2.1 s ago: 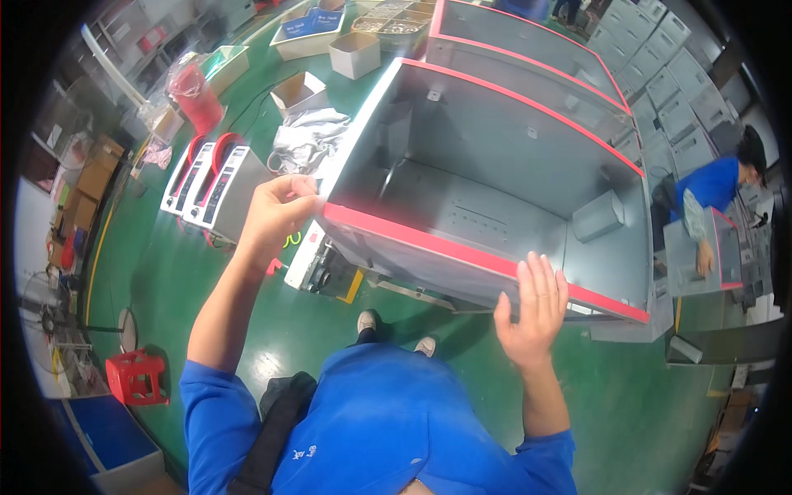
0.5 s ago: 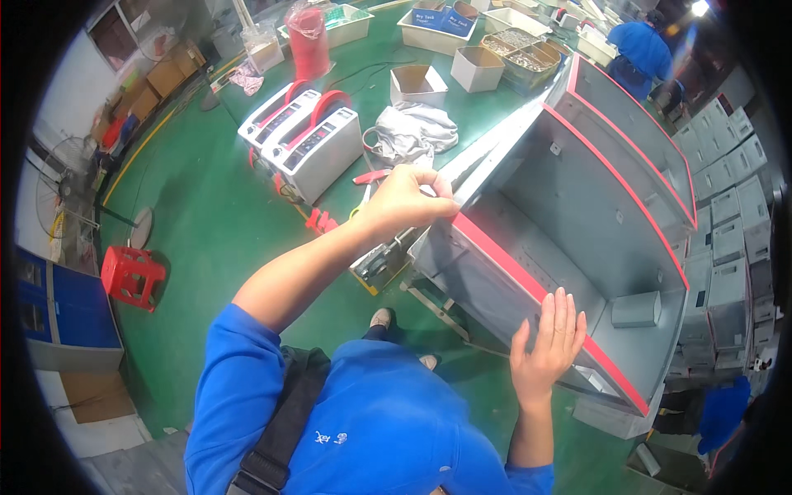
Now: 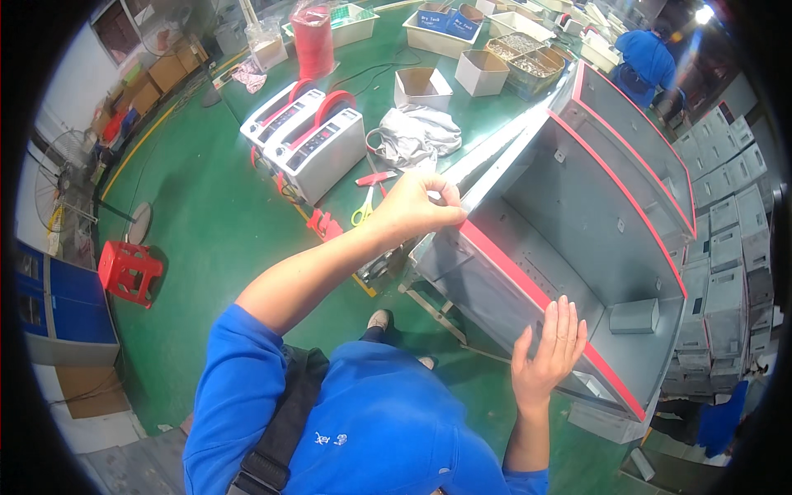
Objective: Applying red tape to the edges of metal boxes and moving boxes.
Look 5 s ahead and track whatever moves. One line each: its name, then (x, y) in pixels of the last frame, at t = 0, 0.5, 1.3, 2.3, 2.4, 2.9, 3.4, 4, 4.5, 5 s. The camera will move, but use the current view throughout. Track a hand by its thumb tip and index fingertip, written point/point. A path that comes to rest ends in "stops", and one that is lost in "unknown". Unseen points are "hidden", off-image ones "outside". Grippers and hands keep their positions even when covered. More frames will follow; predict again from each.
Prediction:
grey metal box: (553, 260) (553, 260) (568, 271) (553, 254) (551, 254) (563, 264) stops
long red tape strip: (553, 309) (549, 309) (606, 347) stops
short red tape strip: hidden hidden hidden hidden hidden hidden (284, 184) (287, 181) (279, 266) (360, 313)
left hand: (462, 219)/(454, 217) (454, 223)/(448, 208) (426, 208)/(450, 193) (519, 271)/(529, 259) (520, 278)/(531, 266) (475, 296)/(502, 279) (304, 218)/(308, 215) (296, 197)/(294, 193) (295, 276)/(299, 273) (339, 307)/(351, 304)

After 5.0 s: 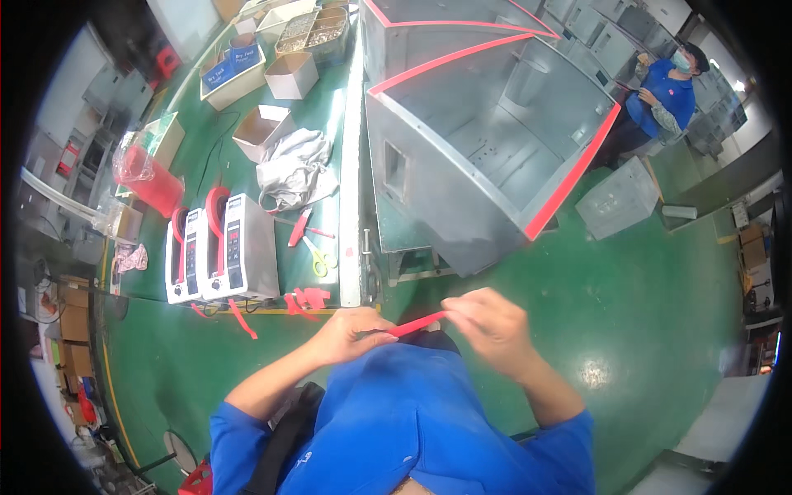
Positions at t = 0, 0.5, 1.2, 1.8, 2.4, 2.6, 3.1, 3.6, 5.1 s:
short red tape strip: (417, 324) (507, 239) (467, 145) (464, 144) (466, 147) (466, 146) (467, 146) (467, 144) (421, 112)
left hand: (388, 340)/(393, 328) (375, 245)/(380, 238) (354, 105)/(349, 108) (361, 91)/(362, 95) (361, 93)/(362, 98) (361, 93)/(362, 97) (362, 91)/(363, 96) (364, 91)/(363, 96) (382, 92)/(377, 96)
right hand: (453, 316)/(450, 305) (578, 255)/(580, 251) (547, 224)/(547, 224) (533, 236)/(533, 241) (532, 239)/(530, 245) (531, 239)/(530, 245) (531, 240)/(531, 246) (531, 241)/(532, 246) (540, 244)/(545, 245)

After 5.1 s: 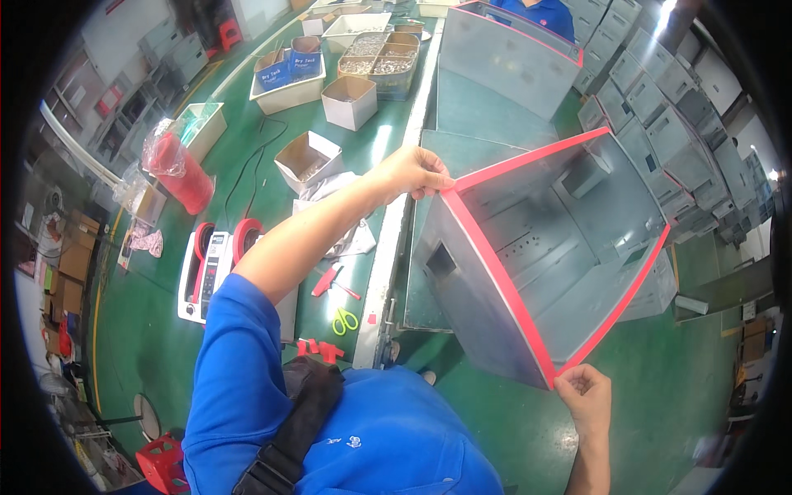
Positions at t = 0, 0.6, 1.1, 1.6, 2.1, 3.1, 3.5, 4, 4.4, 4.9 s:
short red tape strip: (502, 282) (502, 282) (503, 286) (502, 290) (511, 278) (471, 288) (509, 273) stops
green-handled scissors: (342, 316) (342, 316) (342, 316) (342, 316) (342, 316) (342, 316) (342, 316) (343, 327) (368, 394) (409, 416)
left hand: (452, 185)/(445, 186) (450, 186)/(444, 188) (445, 188)/(438, 184) (439, 180)/(438, 173) (441, 181)/(438, 173) (412, 401)/(415, 388) (361, 403)/(363, 394) (290, 418)/(302, 411) outside outside
right hand: (557, 380)/(561, 380) (556, 381)/(561, 380) (555, 381)/(559, 382) (551, 379)/(552, 381) (575, 357)/(576, 360) (443, 382)/(447, 362) (385, 377)/(386, 372) (355, 340)/(364, 327) (374, 401)/(379, 387) (412, 425)/(417, 409)

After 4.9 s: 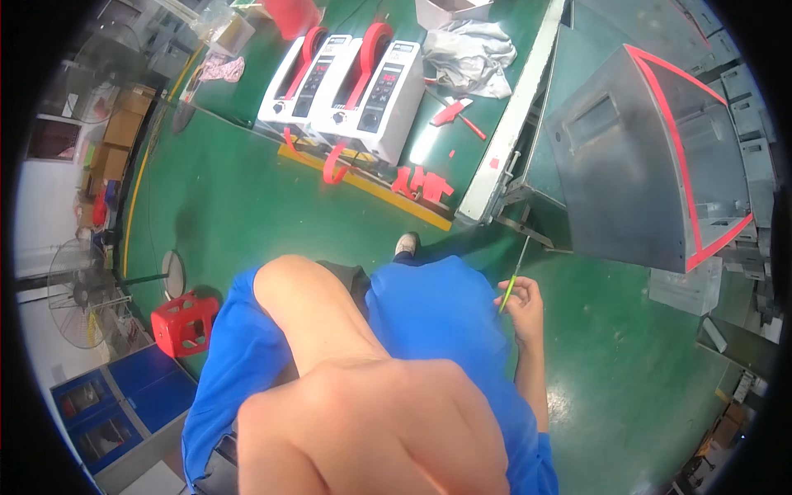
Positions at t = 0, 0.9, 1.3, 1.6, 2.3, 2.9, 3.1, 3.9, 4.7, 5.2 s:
green-handled scissors: (512, 282) (496, 270) (500, 270) (500, 269) (498, 274) (491, 282) (489, 281) (465, 287) (475, 351) (646, 353)
left hand: outside (367, 479)/(289, 468) (358, 449)/(249, 408) (359, 447)/(236, 388) (358, 483)/(270, 449) outside outside (240, 426)/(233, 429) outside (639, 282)/(650, 277)
right hand: (505, 297)/(513, 281) (493, 288)/(499, 272) (495, 288)/(501, 273) (495, 287)/(501, 272) (494, 292)/(500, 276) (488, 298)/(494, 282) (485, 300)/(491, 284) (459, 298)/(467, 287) (468, 350)/(478, 344) (625, 329)/(639, 329)

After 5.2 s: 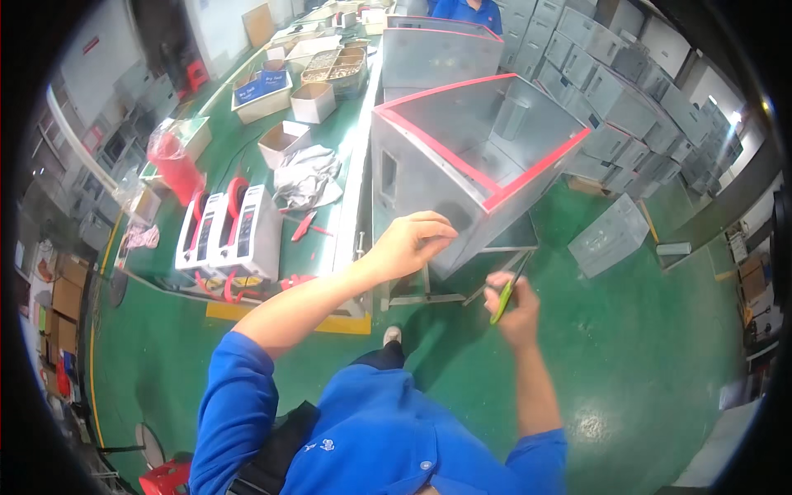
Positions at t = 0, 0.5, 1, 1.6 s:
green-handled scissors: (509, 292) (506, 218) (518, 199) (541, 181)
left hand: (444, 247)/(451, 237) (459, 198)/(475, 190) (491, 208)/(496, 202) (508, 190)/(509, 189)
right hand: (487, 293)/(498, 284) (502, 219)/(496, 201) (503, 207)/(507, 194) (523, 186)/(529, 179)

